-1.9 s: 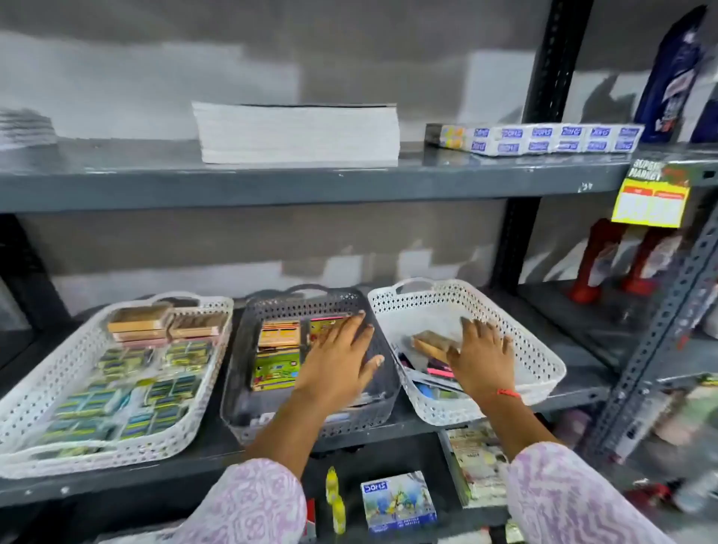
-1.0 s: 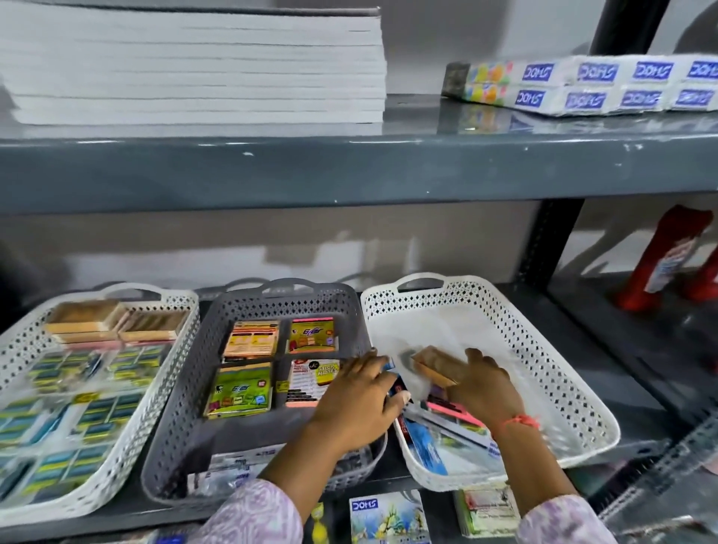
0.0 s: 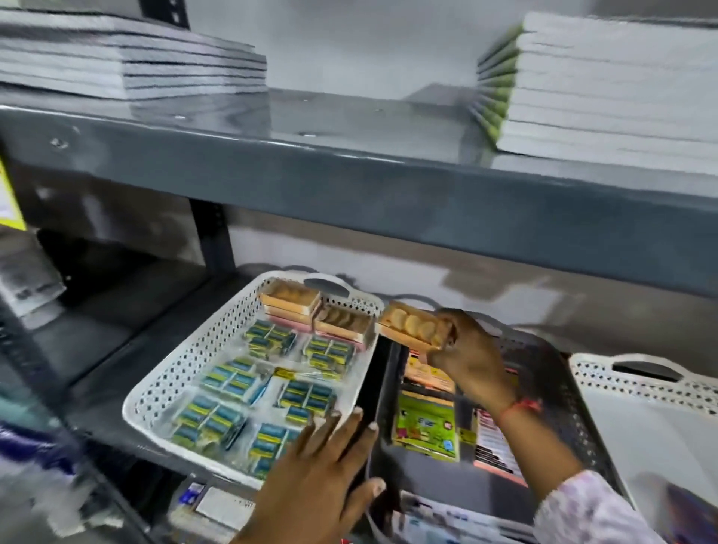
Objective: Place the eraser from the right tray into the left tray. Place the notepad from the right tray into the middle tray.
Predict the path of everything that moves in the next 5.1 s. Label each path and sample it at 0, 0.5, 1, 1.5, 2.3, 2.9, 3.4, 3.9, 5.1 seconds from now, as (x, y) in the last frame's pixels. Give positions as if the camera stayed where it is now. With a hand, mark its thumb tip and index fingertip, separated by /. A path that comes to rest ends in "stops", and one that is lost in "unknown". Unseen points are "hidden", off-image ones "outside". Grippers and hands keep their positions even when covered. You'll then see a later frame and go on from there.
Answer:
orange eraser box: (414, 326) (344, 309) stops
purple notepad: (692, 516) (692, 516) (692, 516) (615, 448) (520, 365) (486, 381) (490, 380) (496, 383) (496, 383)
pink notepad: outside outside outside outside outside outside outside hidden (496, 442)
left hand: (377, 461)/(369, 451) (386, 462)/(377, 444) (383, 452)/(372, 460) (386, 478)/(387, 422) (383, 459)/(362, 467) (390, 453)/(376, 431) (390, 456)/(377, 432) (386, 463)/(367, 451) (384, 460)/(366, 452)
right hand: (425, 361)/(429, 323) (355, 331)/(364, 307) (413, 331)/(425, 303) (671, 492)/outside (506, 380)/(531, 350) (496, 413)/(491, 384) (491, 392)/(497, 369) (651, 518)/(705, 529) (478, 449)/(516, 403)

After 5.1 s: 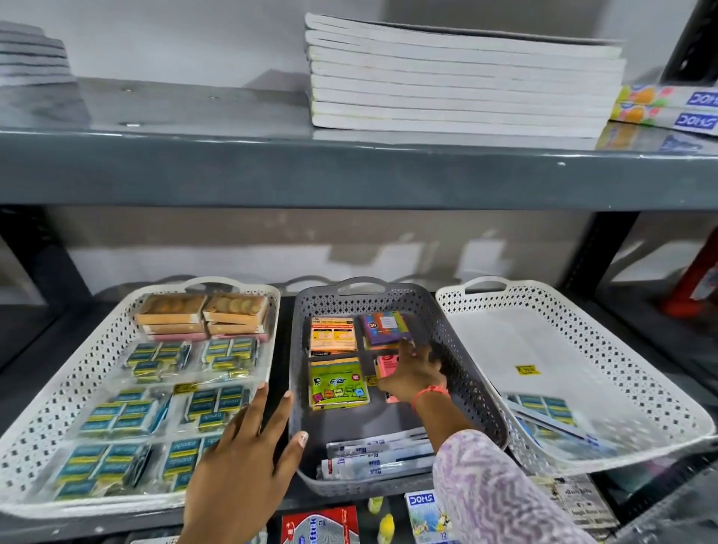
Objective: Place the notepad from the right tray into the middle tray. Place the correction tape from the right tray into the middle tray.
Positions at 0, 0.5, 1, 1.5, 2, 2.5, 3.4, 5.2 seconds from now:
clear pack of teal erasers: (541, 413) (541, 413) (516, 394) (515, 386) (448, 275) (218, 362) (201, 398) (220, 394)
left hand: (300, 420)/(286, 425) (304, 421)/(287, 427) (302, 424)/(284, 429) (300, 447)/(285, 429) (292, 425)/(280, 430) (217, 443)/(200, 449) (216, 442)/(197, 451) (307, 418)/(270, 428)
right hand: (381, 386)/(403, 339) (521, 334)/(514, 338) (538, 391)/(536, 390) (537, 410)/(541, 400) (455, 288)/(462, 282) (240, 361)/(237, 356) (221, 406)/(215, 379) (527, 355)/(522, 352)

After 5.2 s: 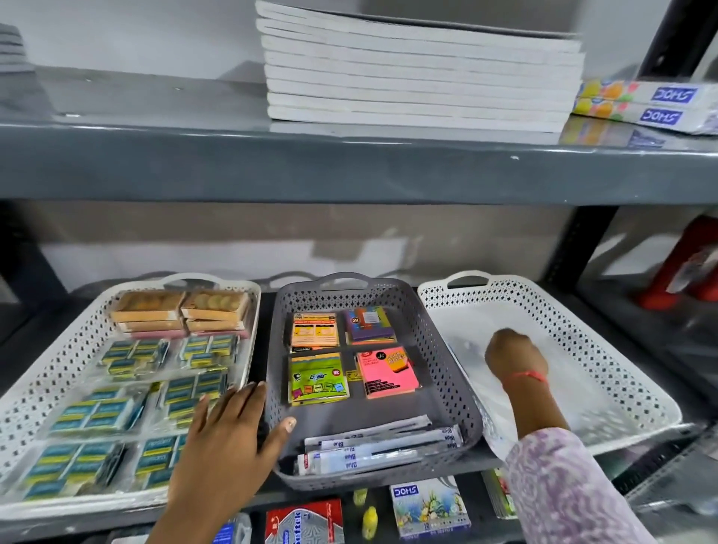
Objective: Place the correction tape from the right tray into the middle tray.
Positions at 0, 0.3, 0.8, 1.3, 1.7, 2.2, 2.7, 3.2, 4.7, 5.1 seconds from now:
slim white pen packet: hidden (399, 369) (388, 423) (388, 423) (388, 423) (388, 423) (388, 423) (388, 423) hidden hidden
slim blue Flair packet: hidden hidden hidden hidden (484, 393) (478, 377) (469, 364) (477, 379) (389, 426) (389, 426)
slim blue Flair packet: hidden hidden hidden hidden hidden hidden hidden hidden (475, 394) (476, 357)
left hand: (283, 414)/(247, 425) (283, 414)/(248, 421) (284, 412)/(249, 420) (287, 414)/(251, 411) (288, 415)/(252, 408) (289, 417)/(256, 403) (288, 414)/(254, 406) (289, 414)/(254, 408) (294, 421)/(261, 391) (291, 422)/(259, 398)
right hand: (504, 349)/(500, 346) (376, 352)/(376, 361) (384, 380)/(366, 382) (476, 371)/(475, 381) (478, 379)/(484, 382) (487, 369)/(486, 373) (476, 349)/(480, 363) (472, 365)/(470, 370) (481, 375)/(486, 375) (473, 350)/(471, 350)

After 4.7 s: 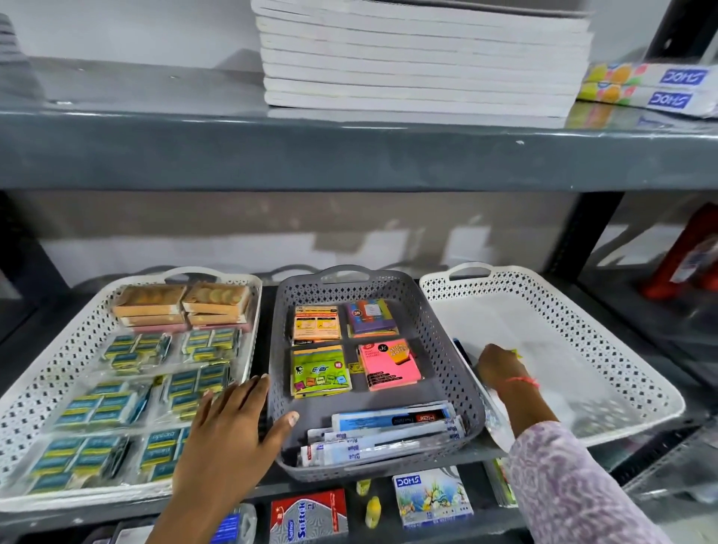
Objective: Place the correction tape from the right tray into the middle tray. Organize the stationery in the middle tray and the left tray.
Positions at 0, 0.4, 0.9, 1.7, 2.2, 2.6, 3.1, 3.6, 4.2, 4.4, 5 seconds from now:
slim blue Flair packet: (478, 385) (478, 348) (392, 389) (391, 416) stops
left hand: (297, 413)/(264, 383) (294, 414)/(262, 391) (294, 408)/(265, 377) (326, 325)/(327, 323) (359, 319)/(382, 338) (360, 318)/(376, 336) (353, 291)/(373, 311) (361, 285)/(372, 309) (186, 308)/(209, 320) (136, 341)/(154, 362) (162, 350)/(179, 367)
right hand: (483, 366)/(489, 366) (476, 342)/(474, 341) (390, 380)/(385, 380) (404, 337)/(395, 351) (397, 348)/(388, 348) (396, 346)/(388, 348) (382, 309)/(378, 329) (393, 310)/(388, 331) (259, 308)/(249, 323) (192, 342)/(204, 346) (182, 368)/(191, 373)

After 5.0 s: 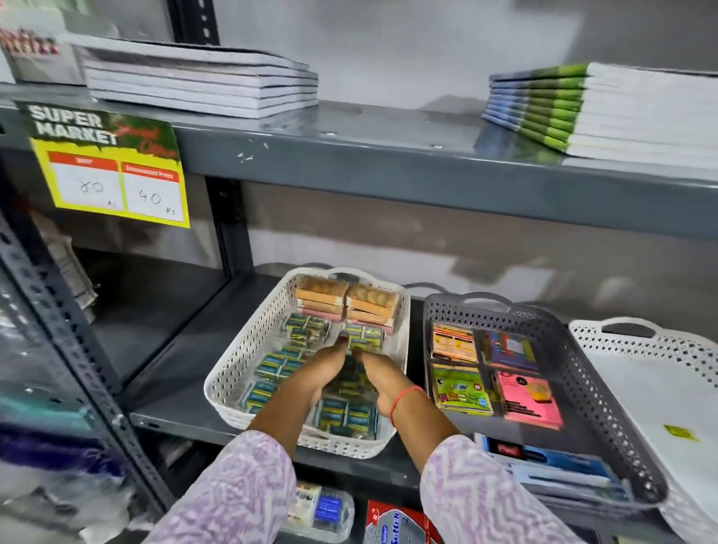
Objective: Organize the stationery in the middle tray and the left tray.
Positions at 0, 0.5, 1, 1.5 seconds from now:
left hand: (346, 332)/(346, 350) (340, 297)/(347, 327) (351, 257)/(372, 285) (352, 251)/(355, 283)
right hand: (353, 351)/(351, 358) (358, 340)/(363, 330) (385, 312)/(377, 302) (375, 318)/(369, 305)

